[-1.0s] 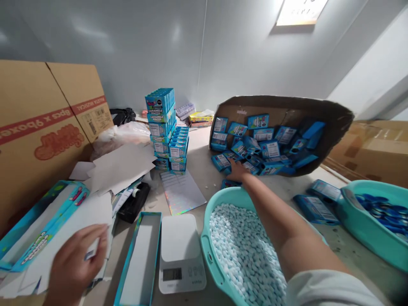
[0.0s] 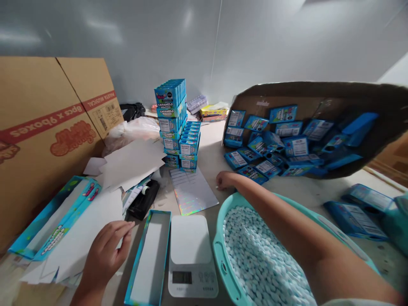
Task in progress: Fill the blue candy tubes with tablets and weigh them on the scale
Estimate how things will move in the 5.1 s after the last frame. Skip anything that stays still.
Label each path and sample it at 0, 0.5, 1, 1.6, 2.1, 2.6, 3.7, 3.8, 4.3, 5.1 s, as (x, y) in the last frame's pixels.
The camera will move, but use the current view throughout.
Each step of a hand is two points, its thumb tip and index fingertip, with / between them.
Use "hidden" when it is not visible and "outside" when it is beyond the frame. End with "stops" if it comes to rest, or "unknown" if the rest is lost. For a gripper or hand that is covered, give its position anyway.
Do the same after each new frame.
blue candy tube with round opening: (252, 174) (249, 172) (245, 170) (275, 236) (282, 241) (254, 222) (250, 212) (250, 212) (264, 235) (272, 242)
handful of white tablets: hidden hidden hidden hidden hidden hidden (262, 259) (267, 253) (299, 238) (305, 250)
left hand: (126, 229)/(134, 226) (123, 232)/(131, 231) (127, 238)/(134, 235) (232, 259)/(221, 217) (292, 268)/(277, 228) (265, 243)/(249, 203) (276, 235)/(240, 189) (276, 234)/(240, 189) (275, 261)/(263, 211) (287, 276)/(274, 218)
right hand: (215, 190)/(217, 188) (240, 193)/(239, 189) (238, 169)/(242, 164) (295, 268)/(292, 200) (318, 231)/(272, 207) (258, 230)/(253, 234) (262, 226)/(253, 228) (264, 225)/(257, 227) (307, 221)/(302, 222) (317, 218)/(317, 236)

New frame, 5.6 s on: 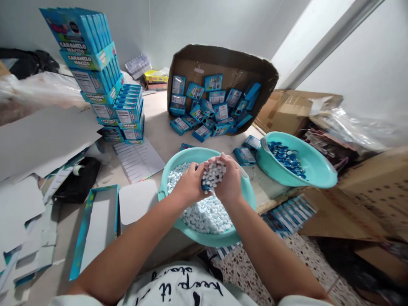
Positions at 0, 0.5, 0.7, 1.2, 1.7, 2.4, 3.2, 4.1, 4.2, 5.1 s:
blue candy tube with round opening: (205, 182) (205, 182) (204, 181) (203, 177) (204, 177) (201, 175) (201, 173) (203, 174) (202, 173) (191, 163)
handful of white tablets: (214, 173) (212, 174) (211, 174) (208, 173) (206, 177) (201, 174) hidden hidden hidden hidden
left hand: (210, 194)/(209, 166) (211, 193)/(210, 167) (211, 192)/(208, 168) (209, 188)/(205, 166) (210, 188)/(207, 164) (206, 184)/(203, 166) (207, 183)/(203, 164) (208, 186)/(199, 167) (210, 186)/(199, 164) (206, 174)/(186, 147)
right hand: (220, 153)/(217, 161) (220, 155)/(214, 163) (222, 155)/(213, 163) (223, 156)/(210, 155) (214, 157)/(208, 157) (207, 168)/(204, 171) (204, 173)/(207, 170) (213, 165)/(206, 168) (208, 168)/(202, 168) (190, 205)/(187, 190)

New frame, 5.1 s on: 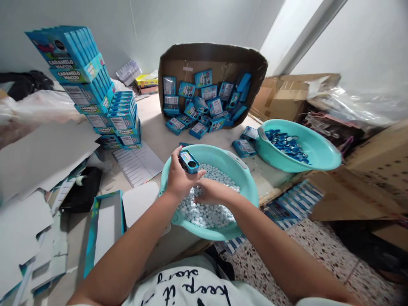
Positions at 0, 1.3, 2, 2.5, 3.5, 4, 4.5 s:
blue candy tube with round opening: (188, 162) (201, 172) (202, 172) (204, 173) (200, 168) (194, 163) (191, 160)
left hand: (204, 170)/(181, 146) (211, 185)/(197, 154) (209, 185)/(199, 155) (209, 187)/(202, 155) (207, 182)/(197, 152) (207, 174)/(188, 150) (203, 171)/(183, 148)
right hand: (193, 202)/(188, 188) (199, 161)/(202, 159) (206, 163)/(208, 168) (216, 157)/(208, 165) (213, 154)/(201, 164) (202, 161)/(200, 155) unknown

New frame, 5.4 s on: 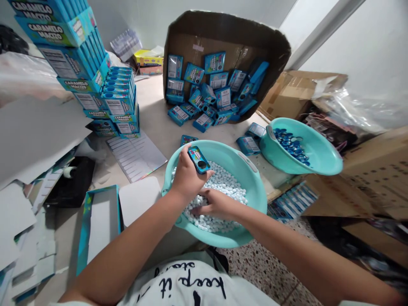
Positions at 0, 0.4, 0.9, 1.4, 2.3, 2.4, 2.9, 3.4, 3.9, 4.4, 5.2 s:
blue candy tube with round opening: (198, 160) (203, 164) (215, 175) (213, 173) (213, 173) (212, 175) (209, 173) (205, 166) (206, 166) (209, 164) (132, 191)
handful of white tablets: hidden (219, 179) (232, 167) (222, 167) (214, 174) (212, 174) hidden hidden hidden hidden hidden
left hand: (210, 171)/(192, 145) (208, 175)/(197, 145) (220, 193)/(213, 157) (216, 188)/(211, 156) (215, 188)/(209, 153) (215, 188)/(210, 153) (212, 184)/(211, 159) (212, 179)/(205, 155) (214, 180)/(204, 147) (219, 178)/(207, 146) (140, 198)/(137, 182)
right hand: (193, 214)/(195, 206) (204, 182)/(207, 182) (229, 149)/(235, 154) (221, 151)/(227, 158) (229, 148)/(225, 164) (234, 147)/(224, 164) (209, 164)/(207, 173) (209, 166)/(210, 172) (224, 154)/(215, 154) unknown

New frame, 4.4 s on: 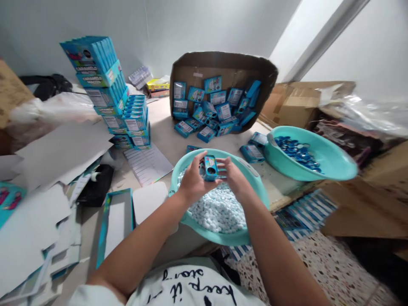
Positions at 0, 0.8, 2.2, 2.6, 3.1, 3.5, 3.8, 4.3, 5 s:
blue candy tube with round opening: (210, 167) (145, 189) (106, 199) (108, 200) (101, 201) (103, 200) (105, 200) (111, 198) (143, 191)
left hand: (220, 180)/(208, 152) (152, 195)/(149, 182) (111, 204)/(89, 187) (115, 205)/(95, 187) (110, 208)/(85, 187) (111, 206)/(86, 181) (113, 206)/(91, 182) (119, 205)/(100, 184) (144, 199)/(144, 177)

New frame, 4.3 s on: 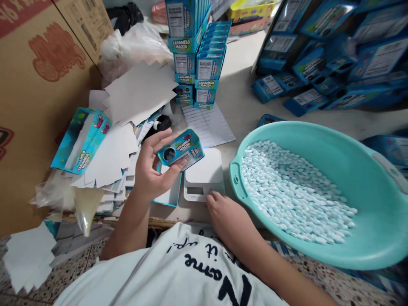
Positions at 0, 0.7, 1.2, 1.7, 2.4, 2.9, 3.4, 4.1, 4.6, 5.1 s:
blue candy tube with round opening: (181, 150) (203, 154) (204, 155) (204, 159) (203, 162) (205, 160) (205, 160) (201, 148) (193, 143) (195, 143)
left hand: (186, 161)/(171, 131) (201, 162)/(208, 139) (203, 161)/(214, 150) (201, 164)/(205, 140) (206, 170)/(206, 147) (192, 175)/(189, 133) (173, 142)/(182, 143) (199, 161)/(193, 141) (195, 158)/(184, 137) (196, 158)/(188, 140)
right hand: (214, 209)/(208, 214) (249, 160)/(246, 153) (247, 154)/(248, 155) (247, 163)/(248, 156) (253, 165)/(247, 161) (252, 166)/(248, 163) (250, 165)/(246, 160) (250, 165)/(246, 162) (244, 168)/(235, 166) (224, 212)/(214, 210)

